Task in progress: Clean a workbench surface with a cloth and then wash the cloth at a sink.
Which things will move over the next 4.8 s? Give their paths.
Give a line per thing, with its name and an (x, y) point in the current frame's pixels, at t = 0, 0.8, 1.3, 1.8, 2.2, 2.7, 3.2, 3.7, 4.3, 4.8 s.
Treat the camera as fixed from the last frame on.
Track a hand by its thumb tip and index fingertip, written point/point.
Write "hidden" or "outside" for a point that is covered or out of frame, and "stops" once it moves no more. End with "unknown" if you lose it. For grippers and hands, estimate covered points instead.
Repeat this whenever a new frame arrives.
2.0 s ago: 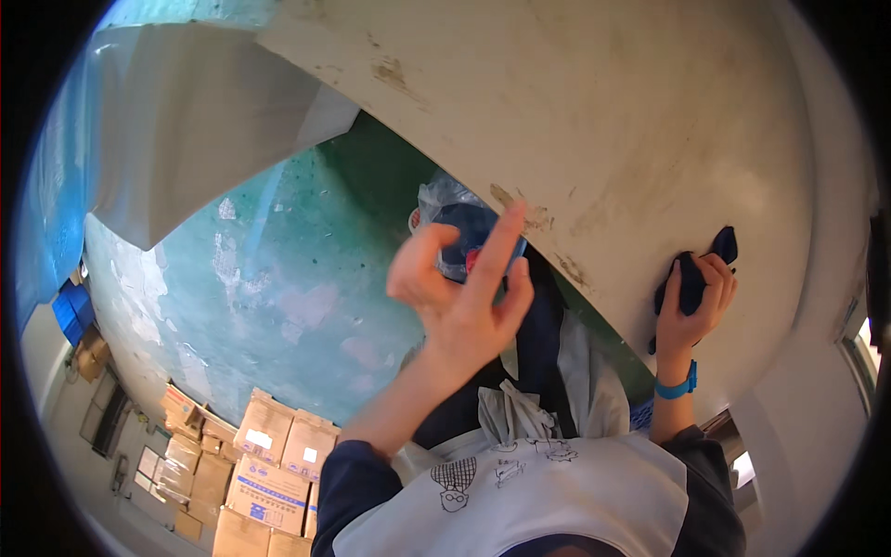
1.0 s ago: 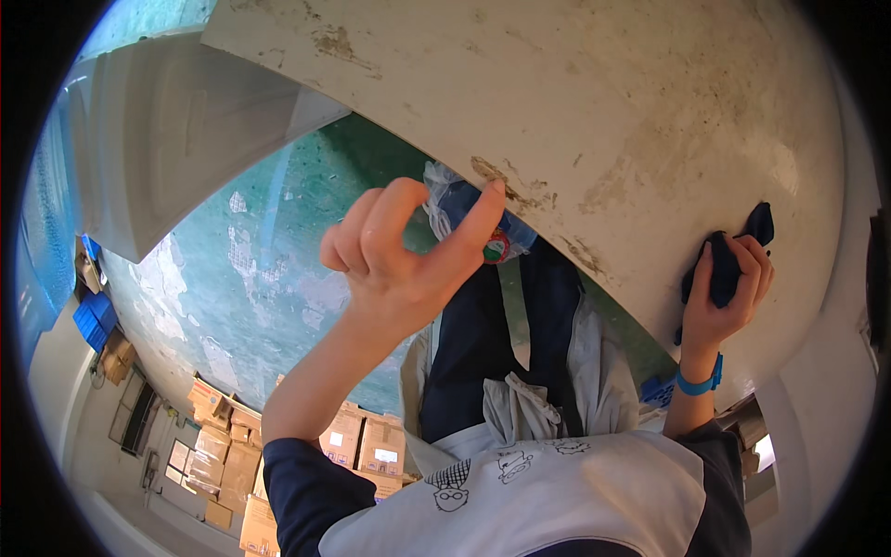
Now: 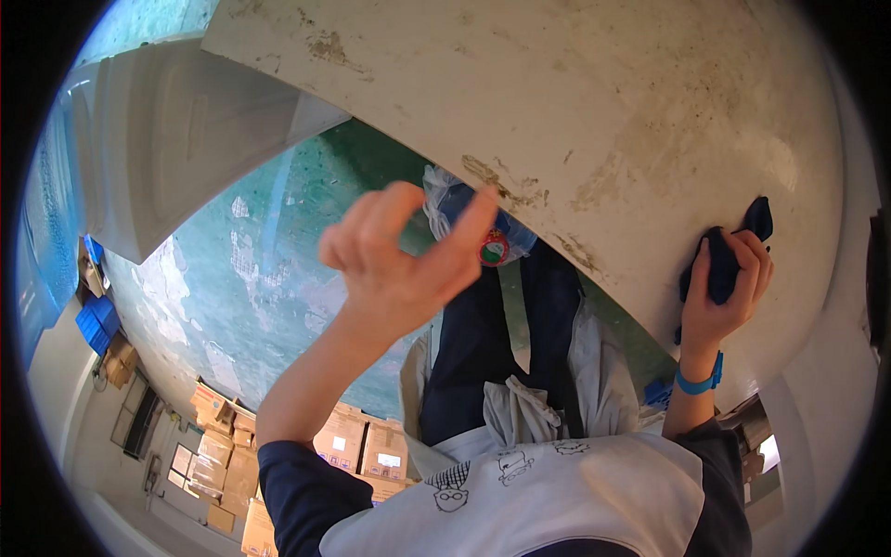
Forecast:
left hand: (442, 229)/(481, 193) (441, 222)/(474, 188) (452, 223)/(479, 190) (461, 230)/(470, 195) (465, 229)/(477, 195) (481, 245)/(502, 214) (454, 207)/(448, 161) (485, 246)/(508, 211) (508, 256)/(540, 240) (494, 258)/(530, 241)

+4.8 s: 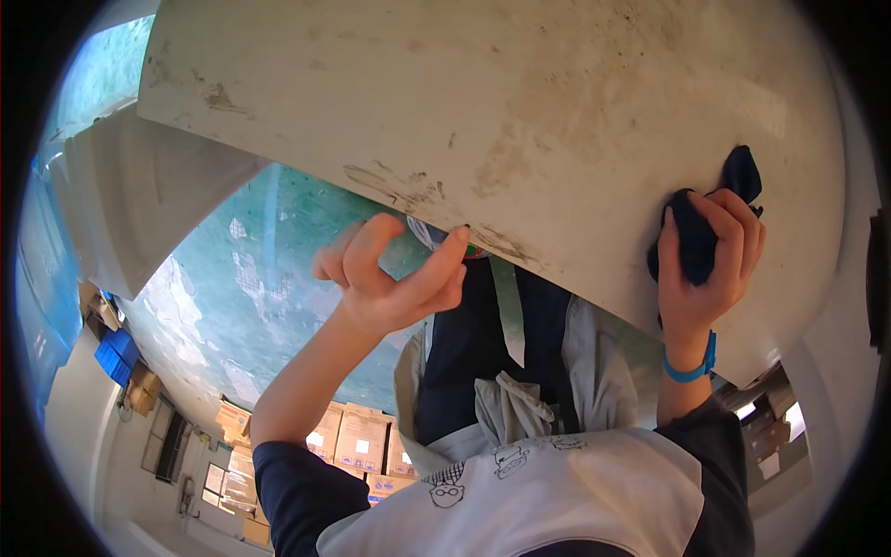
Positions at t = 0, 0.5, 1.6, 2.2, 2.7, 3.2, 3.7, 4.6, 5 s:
dark blue cleaning cloth: (697, 231) (698, 234) (695, 235) (697, 238) (698, 231) (698, 233) (699, 235) (657, 195) (656, 186)
left hand: (441, 258)/(464, 238) (494, 291)/(512, 268) (496, 293)/(510, 260) (501, 295)/(471, 285) (456, 283)/(460, 315) (457, 330)/(477, 341) (381, 319)/(367, 293) (480, 213)/(441, 196) (469, 204)/(432, 188)

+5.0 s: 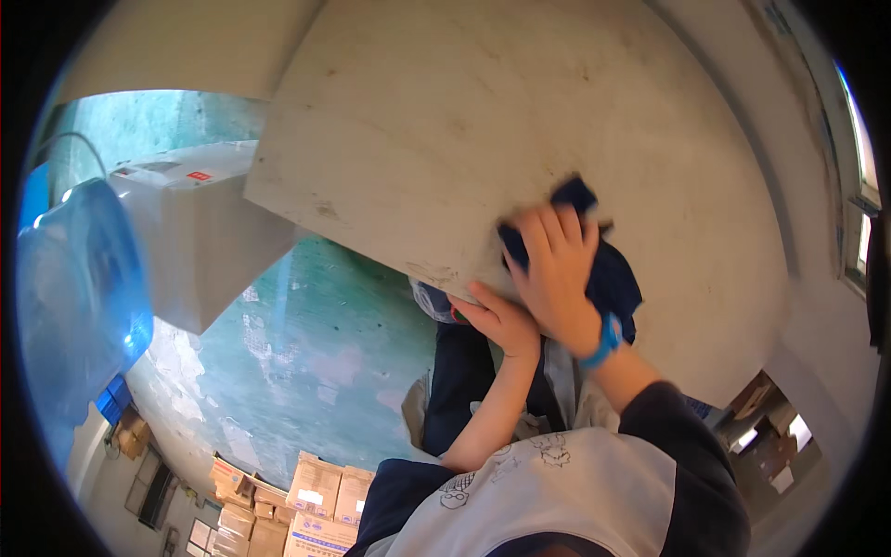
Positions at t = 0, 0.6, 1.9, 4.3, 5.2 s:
dark blue cleaning cloth: (582, 260) (631, 319) (571, 330) hidden hidden
left hand: (472, 279)/(446, 269) (488, 263)/(459, 253) (321, 374)/(318, 357) unknown
right hand: (515, 245)/(517, 219) (586, 313)/(597, 302) (576, 316)/(594, 312) unknown

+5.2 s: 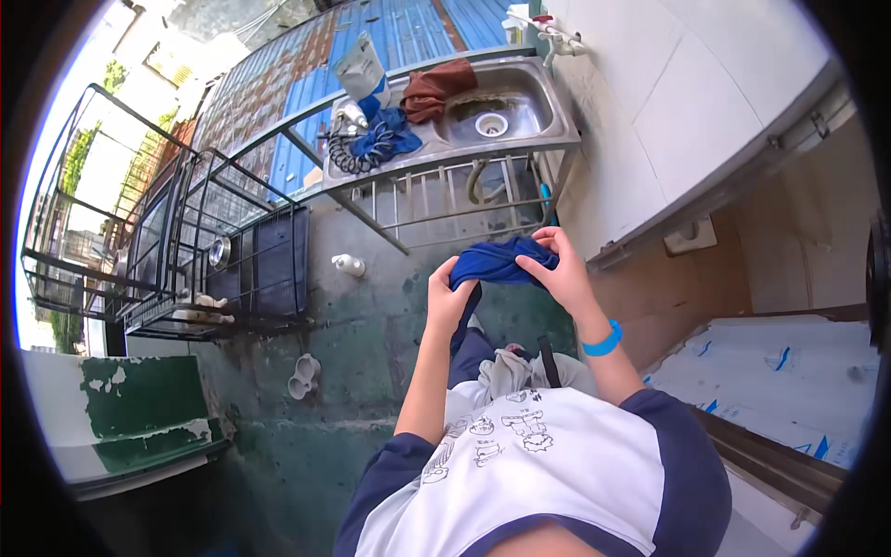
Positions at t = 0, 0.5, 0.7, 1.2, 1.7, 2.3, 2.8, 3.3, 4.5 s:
dark blue cleaning cloth: (498, 263) (454, 115) (463, 102) (495, 72) (528, 89) (532, 105) (531, 115) (510, 103) (522, 113)
left hand: (477, 274)/(476, 261) (462, 122)/(466, 109) (462, 107)/(465, 98) (494, 73)/(493, 67) (528, 92)/(523, 91) (547, 103)/(549, 120) (516, 105)/(516, 107) (477, 83)/(481, 90) (550, 120)/(547, 113)

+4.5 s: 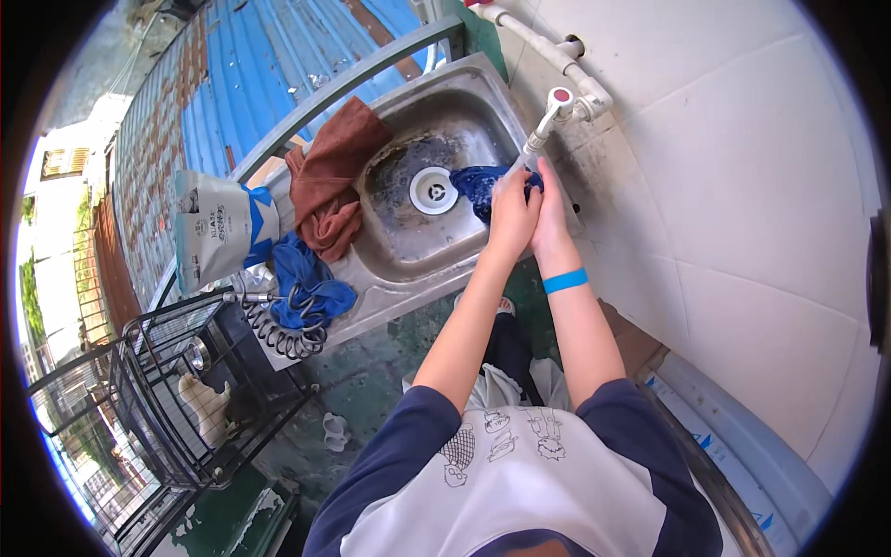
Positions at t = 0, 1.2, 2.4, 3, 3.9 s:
dark blue cleaning cloth: (486, 188) (482, 163) (463, 207) (434, 165) (429, 181)
left hand: (531, 192)/(524, 173) (498, 205)/(476, 198) (433, 186)/(427, 190) (434, 186)/(415, 169) (452, 166)/(470, 169)
right hand: (534, 164)/(520, 168) (529, 167)/(493, 182) (579, 113)/(593, 83) (467, 144)/(433, 155) (402, 182)/(418, 185)

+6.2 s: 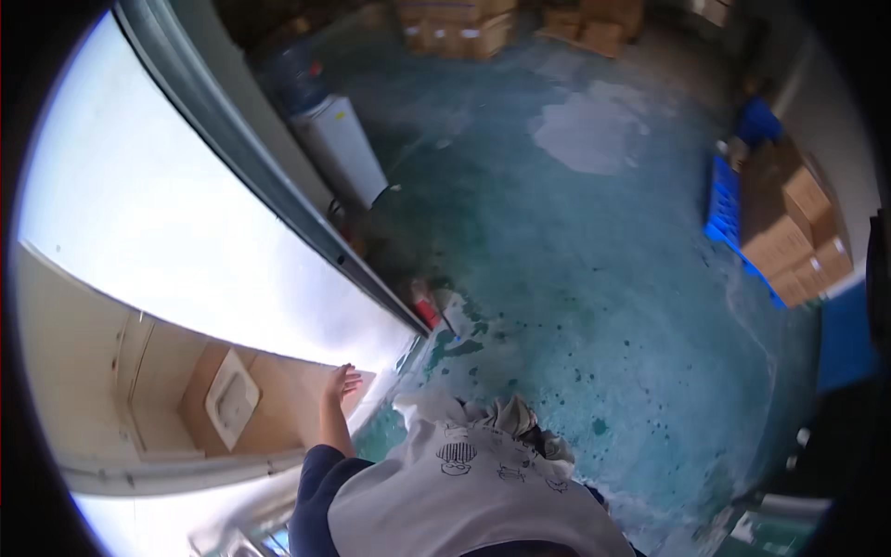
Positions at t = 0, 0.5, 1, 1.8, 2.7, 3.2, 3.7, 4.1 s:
dark blue cleaning cloth: hidden (573, 191) (418, 68) (325, 56) (262, 95) (245, 127) (260, 130) (247, 145)
left hand: (352, 365)/(358, 368) (428, 274)/(432, 276) (429, 71)/(422, 67) (329, 59)/(321, 61) (265, 94)/(263, 97) (250, 134)/(250, 138) (288, 138)/(293, 148) (288, 137)/(296, 145)
right hand: (616, 461)/(609, 454) (590, 179)/(583, 180) (414, 59)/(413, 58) (324, 49)/(322, 50) (262, 93)/(258, 95) (239, 125)/(234, 130) (273, 124)/(266, 129) (250, 152)/(240, 156)

